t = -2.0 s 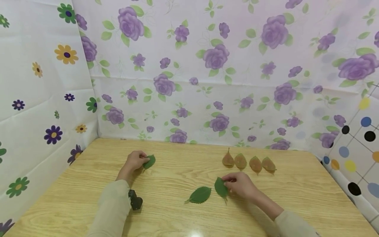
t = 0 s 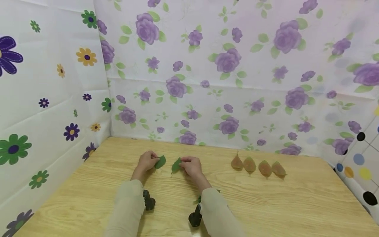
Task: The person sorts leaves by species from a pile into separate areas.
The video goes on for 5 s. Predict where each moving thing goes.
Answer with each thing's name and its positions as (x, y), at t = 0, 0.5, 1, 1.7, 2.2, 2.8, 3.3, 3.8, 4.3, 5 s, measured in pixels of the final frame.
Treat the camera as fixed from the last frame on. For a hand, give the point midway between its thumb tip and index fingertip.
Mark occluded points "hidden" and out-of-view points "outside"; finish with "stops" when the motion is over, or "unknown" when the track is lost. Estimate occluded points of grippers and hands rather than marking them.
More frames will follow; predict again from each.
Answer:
left hand: (157, 158) (156, 158) (157, 158) (157, 158) (157, 158) (156, 156) (157, 153) (188, 175) (199, 191) (196, 191)
right hand: (179, 160) (175, 161) (173, 162) (174, 159) (195, 174) (213, 198) stops

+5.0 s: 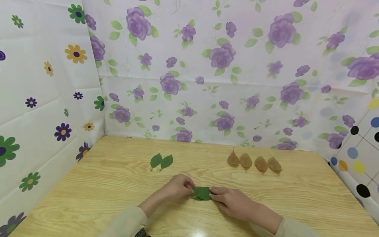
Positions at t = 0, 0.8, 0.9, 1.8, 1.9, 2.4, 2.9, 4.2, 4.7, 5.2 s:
green leaf: (200, 193) (195, 181) (195, 179) (180, 162) (179, 162) stops
green leaf: (205, 197) (205, 197) (205, 197) (205, 197) (205, 197) (205, 197) (205, 195) (209, 189) (210, 180) (202, 166)
left hand: (192, 189) (187, 180) (187, 178) (174, 163) (173, 162) (171, 161) (170, 163) (174, 165) stops

